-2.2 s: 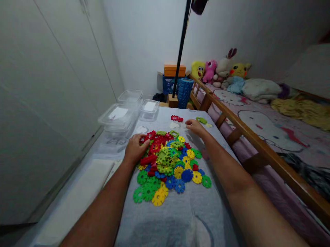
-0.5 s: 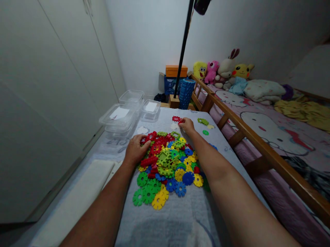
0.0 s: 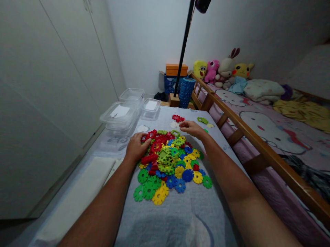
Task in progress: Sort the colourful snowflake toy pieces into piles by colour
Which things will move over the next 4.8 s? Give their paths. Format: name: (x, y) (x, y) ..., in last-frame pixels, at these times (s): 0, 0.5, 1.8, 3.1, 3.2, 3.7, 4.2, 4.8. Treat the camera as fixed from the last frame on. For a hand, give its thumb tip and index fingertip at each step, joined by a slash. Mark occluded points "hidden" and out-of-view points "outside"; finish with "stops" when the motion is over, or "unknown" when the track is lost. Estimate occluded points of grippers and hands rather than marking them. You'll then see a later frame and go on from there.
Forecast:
lime green snowflake piece: (178, 143) (178, 143) (199, 120) hidden hidden (200, 119) stops
lime green square-frame piece: (176, 134) (176, 134) (176, 134) (197, 122) (201, 121) stops
red snowflake piece: hidden hidden (182, 145) (182, 145) (182, 145) (182, 145) (182, 145) (184, 132)
right hand: (180, 130)/(178, 128) (179, 147)/(180, 142) (196, 124)/(196, 123) (196, 126)/(199, 125) (200, 125)/(203, 125) (202, 122)/(204, 122) (193, 129)/(192, 128) (184, 135)/(183, 134)

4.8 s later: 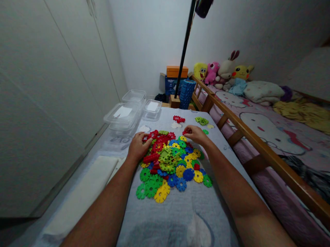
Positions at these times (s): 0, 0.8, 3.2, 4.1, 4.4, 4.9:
red snowflake piece: (185, 132) (182, 120) hidden hidden hidden hidden
red snowflake piece: (189, 145) hidden (181, 120) stops
right hand: (185, 136)/(184, 134) (183, 124)/(181, 120) (180, 122)/(180, 119) (192, 140)/(189, 139) (188, 144)/(187, 143) (198, 170)/(198, 168)

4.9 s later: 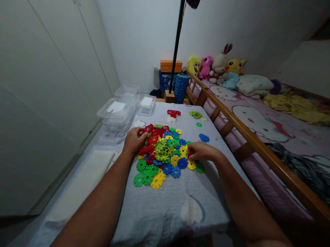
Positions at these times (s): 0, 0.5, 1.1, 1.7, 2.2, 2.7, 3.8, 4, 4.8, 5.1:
red snowflake piece: (190, 154) (182, 119) (176, 115) (175, 114) (175, 114) (175, 114) hidden hidden hidden hidden
green snowflake piece: hidden hidden hidden (173, 129) (180, 123) (200, 124) stops
left hand: (147, 133)/(146, 132) (146, 133)/(145, 131) (147, 133)/(145, 132) (147, 133)/(145, 132) (146, 133)/(145, 132) (146, 133)/(145, 132) (146, 133)/(145, 132) (146, 133)/(145, 132) (147, 129)/(144, 125) (147, 137)/(143, 130)
right hand: (192, 159)/(192, 157) (181, 121)/(181, 121) (178, 118)/(176, 113) (172, 129)/(173, 130) (180, 126)/(180, 123) (201, 126)/(200, 124) (195, 119)/(195, 117) (202, 123)/(199, 122) (206, 143)/(203, 138) (212, 155)/(210, 149)

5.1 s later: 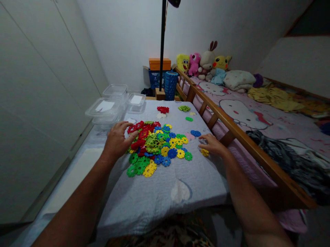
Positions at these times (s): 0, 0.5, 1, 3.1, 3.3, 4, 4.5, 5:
white folded cover: (76, 177) (76, 177) (70, 183) hidden (72, 176) (71, 175) (66, 175) (68, 174)
yellow snowflake piece: (185, 141) (185, 141) (186, 140) (206, 150) (206, 150) hidden hidden hidden
yellow snowflake piece: hidden hidden hidden (184, 151) (183, 152) (207, 149) stops
left hand: (136, 132)/(133, 126) (120, 148)/(117, 143) (110, 158)/(104, 152) unknown
right hand: (199, 145)/(198, 140) (190, 144)/(188, 139) (188, 140)/(184, 137) (183, 155)/(181, 151) (186, 153)/(183, 151) (210, 148)/(210, 147) stops

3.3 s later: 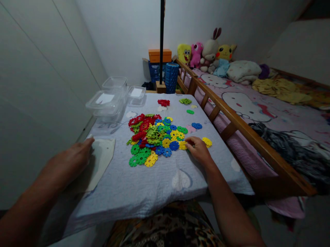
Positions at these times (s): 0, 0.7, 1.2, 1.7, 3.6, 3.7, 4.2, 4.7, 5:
white folded cover: (77, 165) (76, 164) (71, 164) (73, 163) (69, 162) (70, 163) (79, 168) stops
yellow snowflake piece: (184, 143) (207, 141) (207, 141) (207, 142) (207, 141) hidden hidden hidden hidden
yellow snowflake piece: hidden (180, 136) (180, 136) (180, 136) (183, 137) (185, 135) (203, 132) (207, 141) (207, 141)
left hand: (88, 149)/(90, 141) (90, 155)/(90, 136) (84, 153)/(83, 134) (85, 153)/(83, 135) (84, 145)/(80, 147) (86, 146)/(82, 148) (99, 149)/(94, 153) (104, 151)/(96, 153) (104, 151)/(95, 151)
right hand: (187, 145)/(184, 143) (211, 140)/(211, 139) (211, 140)/(211, 139) (212, 140)/(212, 140) (186, 136)/(184, 136) (187, 134)/(186, 134) (205, 130)/(204, 129) (210, 139)/(209, 139) (210, 140)/(209, 140)

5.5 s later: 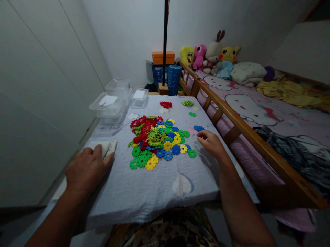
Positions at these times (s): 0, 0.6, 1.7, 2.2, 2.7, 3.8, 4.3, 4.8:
yellow snowflake piece: (177, 139) (178, 140) (212, 142) (209, 144) (209, 144) hidden hidden hidden
yellow snowflake piece: (183, 149) (183, 149) (183, 149) (183, 149) (184, 148) (211, 146) stops
left hand: (114, 152)/(103, 152) (141, 128)/(139, 126) (140, 132)/(140, 131) stops
right hand: (198, 138)/(197, 138) (179, 140)/(177, 138) (215, 141)/(213, 141) (207, 140)/(205, 139) (183, 149)/(182, 147) (217, 147)/(217, 147) (192, 151)/(189, 148) (195, 150)/(192, 149)

